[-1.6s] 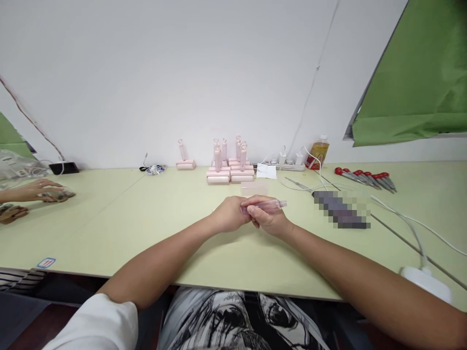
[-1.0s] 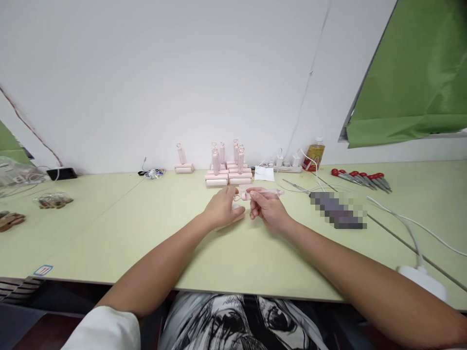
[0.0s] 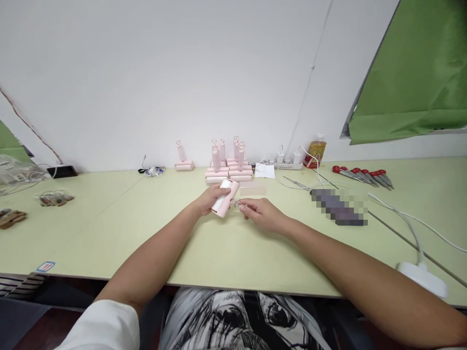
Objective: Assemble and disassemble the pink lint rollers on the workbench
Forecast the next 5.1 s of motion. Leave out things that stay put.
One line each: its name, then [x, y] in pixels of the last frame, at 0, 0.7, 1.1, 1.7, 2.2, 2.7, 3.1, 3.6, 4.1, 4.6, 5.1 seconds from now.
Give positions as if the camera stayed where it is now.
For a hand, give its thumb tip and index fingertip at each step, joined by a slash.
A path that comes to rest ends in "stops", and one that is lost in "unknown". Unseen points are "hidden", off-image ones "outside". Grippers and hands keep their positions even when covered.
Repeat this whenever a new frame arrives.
pink roller head with white roll: [225, 197] [228, 201] [223, 204] [218, 213] hidden hidden hidden hidden hidden hidden hidden
left hand: [233, 189]/[230, 191] [235, 194]/[234, 192] [231, 199]/[227, 197] [238, 196]/[239, 202] [239, 204]/[235, 213] [239, 206]/[234, 210] [238, 205]/[233, 207] [237, 203]/[232, 205] [240, 194]/[247, 208] [241, 200]/[253, 212] [239, 204]/[245, 207]
right hand: [240, 207]/[237, 212] [240, 208]/[239, 215] [241, 208]/[241, 203] [242, 206]/[243, 199] [241, 212]/[235, 203] [242, 211]/[235, 203] [242, 210]/[235, 202] [242, 208]/[235, 201] [244, 204]/[238, 194] [246, 207]/[237, 200] [244, 208]/[234, 198]

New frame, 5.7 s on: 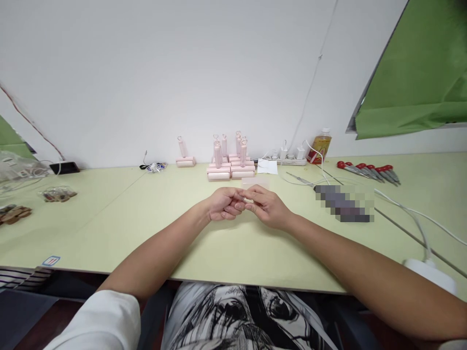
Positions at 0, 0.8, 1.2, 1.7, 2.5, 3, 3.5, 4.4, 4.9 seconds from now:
clear pink lint roller handle: [252, 201] [252, 202] [251, 198] [257, 195] [255, 208] [257, 211] [263, 215] [266, 217] [266, 212]
pink roller head with white roll: hidden hidden hidden [229, 203] [233, 195] [236, 198] [233, 197] [238, 198] [241, 190]
translucent roller cover: [255, 182] [255, 182] [255, 182] [255, 182] [255, 182] [255, 182] [255, 182] [225, 177] [231, 180]
left hand: [242, 202]/[248, 198] [242, 203]/[249, 198] [239, 195]/[246, 198] [235, 214]/[227, 201] [242, 191]/[238, 190] [247, 193]/[243, 192] [236, 185]/[233, 189] [217, 179]/[220, 185] [223, 184]/[227, 181]
right hand: [247, 206]/[236, 195] [248, 205]/[237, 196] [245, 203]/[236, 191] [248, 193]/[244, 190] [240, 204]/[247, 211] [242, 204]/[249, 214] [239, 202]/[248, 213] [246, 202]/[249, 210] [247, 196]/[248, 203]

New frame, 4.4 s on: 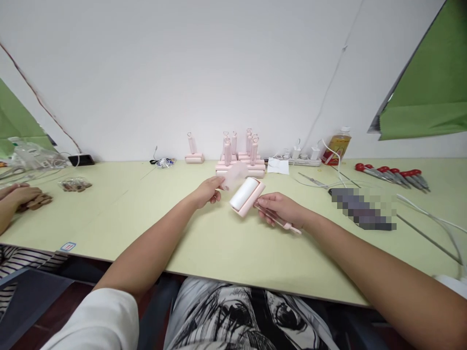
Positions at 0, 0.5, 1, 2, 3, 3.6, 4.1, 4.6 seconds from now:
clear pink lint roller handle: [277, 218] [277, 213] [275, 215] [193, 147] [190, 145] stops
pink roller head with white roll: [247, 196] [250, 189] [252, 191] [193, 166] stops
translucent roller cover: [235, 175] [241, 178] [247, 186] [193, 168] [192, 164] stops
clear pink lint roller handle: [227, 154] [227, 154] [227, 154] [227, 154] [227, 154] [224, 157] [245, 185] [239, 179]
pink roller head frame: [225, 167] [225, 167] [225, 167] [225, 167] [225, 167] [224, 174] [247, 206] [247, 197]
translucent roller cover: [226, 174] [226, 174] [226, 174] [226, 174] [226, 174] [223, 181] [244, 214] [247, 206]
white adhesive roll: [227, 173] [227, 173] [227, 173] [227, 173] [227, 173] [223, 180] [244, 212] [247, 204]
pink lint roller with cover: [227, 162] [227, 162] [227, 162] [227, 162] [227, 162] [228, 169] [258, 195] [268, 187]
left hand: [226, 176]/[228, 183] [232, 182]/[236, 178] [243, 197]/[246, 183] [193, 165]/[188, 162] [222, 145]/[214, 142] [230, 154]/[227, 152] [256, 172]/[253, 172] unknown
right hand: [255, 201]/[258, 210] [256, 195]/[257, 203] [256, 194]/[255, 202] [245, 209]/[241, 214] [247, 209]/[244, 215] [246, 212]/[243, 213] [259, 207]/[253, 190] [276, 199]/[269, 187]

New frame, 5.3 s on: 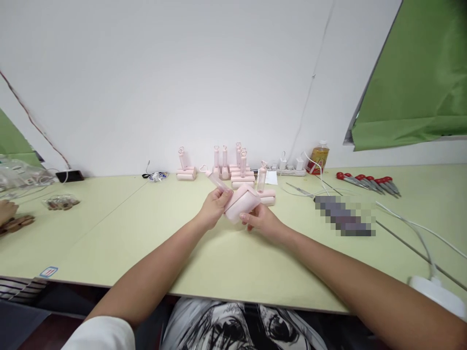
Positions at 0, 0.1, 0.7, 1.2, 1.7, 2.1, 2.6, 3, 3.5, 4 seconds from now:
clear pink lint roller handle: [220, 184] [220, 186] [220, 187] [186, 181] [199, 182] [222, 190] [234, 221] [241, 259] [242, 261] [238, 261]
pink roller head frame: [236, 197] [238, 198] [238, 198] [202, 185] [211, 188] [237, 203] [253, 209] [251, 232] [247, 233] [243, 233]
translucent roller cover: [243, 207] [244, 208] [246, 206] [237, 219] [228, 208] [227, 206] stops
white adhesive roll: [242, 205] [243, 206] [245, 204] [209, 188] [218, 193] [242, 211] [260, 205] [249, 219] [245, 222] [242, 221]
left hand: [232, 187]/[231, 196] [234, 188]/[233, 198] [229, 186]/[230, 194] [189, 175]/[195, 183] [199, 175]/[202, 186] [229, 189]/[228, 195] [226, 219]/[235, 210] [241, 216]/[237, 213] [236, 220]/[230, 215] [234, 221]/[227, 215]
right hand: [239, 214]/[240, 206] [239, 214]/[240, 205] [241, 213]/[238, 199] [243, 221]/[244, 207] [246, 219]/[237, 208] [239, 211]/[239, 204] [252, 201]/[250, 201] [245, 225]/[243, 225] [240, 224]/[239, 227] [237, 225]/[234, 226]

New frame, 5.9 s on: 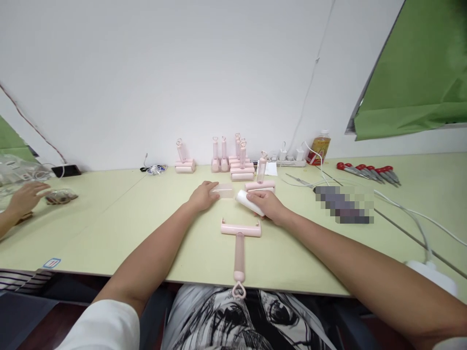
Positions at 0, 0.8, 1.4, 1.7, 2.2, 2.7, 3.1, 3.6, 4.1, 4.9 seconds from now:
white adhesive roll: [250, 203] [248, 209] [249, 207] [248, 205] [238, 195] [237, 194] [236, 191] [197, 173] [196, 185] [195, 183]
round pink end cap: hidden [234, 206] [228, 205] [224, 205] stops
left hand: [219, 195]/[218, 183] [235, 209]/[240, 199] [228, 209]/[229, 204] [229, 206]/[226, 202] [228, 188]/[225, 192] [228, 188]/[224, 192] [226, 185]/[222, 190] [188, 169]/[187, 174] [196, 176]/[196, 176] [232, 210]/[239, 212]
right hand: [245, 194]/[245, 201] [244, 205]/[239, 208] [246, 204]/[240, 200] [245, 201]/[241, 197] [253, 199]/[243, 194] [252, 199]/[243, 193] [250, 196]/[246, 188] [245, 207]/[243, 204] stops

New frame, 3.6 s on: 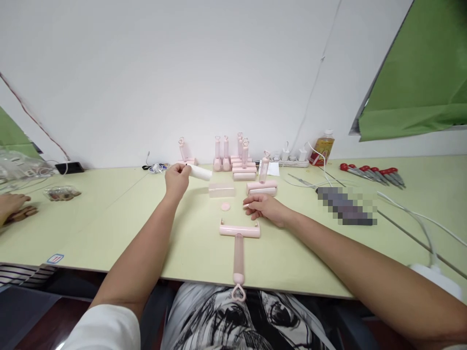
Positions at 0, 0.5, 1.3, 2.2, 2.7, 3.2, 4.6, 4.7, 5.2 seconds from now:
clear pink lint roller handle: [239, 260] [239, 260] [239, 260] [227, 225] [229, 200] [231, 205] [226, 228] stops
pink roller head frame: [239, 230] [239, 230] [239, 230] [244, 207] [246, 201] [248, 207] [238, 198] [231, 193] [221, 197]
white adhesive roll: [199, 172] [198, 185] stops
round pink end cap: [248, 207] [247, 210] hidden [229, 207] stops
left hand: [189, 168]/[189, 173] [198, 176]/[198, 176] [233, 210]/[240, 212] [225, 186]/[223, 192] [239, 208]/[244, 204] [241, 213]/[248, 207] [225, 199]/[227, 202] [217, 193]/[219, 197] [210, 200]/[209, 198]
right hand: [246, 207]/[245, 205] [246, 211]/[243, 206] [248, 209]/[243, 202] [242, 206]/[246, 212] [246, 203]/[244, 198] [245, 205]/[238, 200] [245, 204]/[240, 196] [245, 204]/[241, 192] [242, 216]/[235, 205]

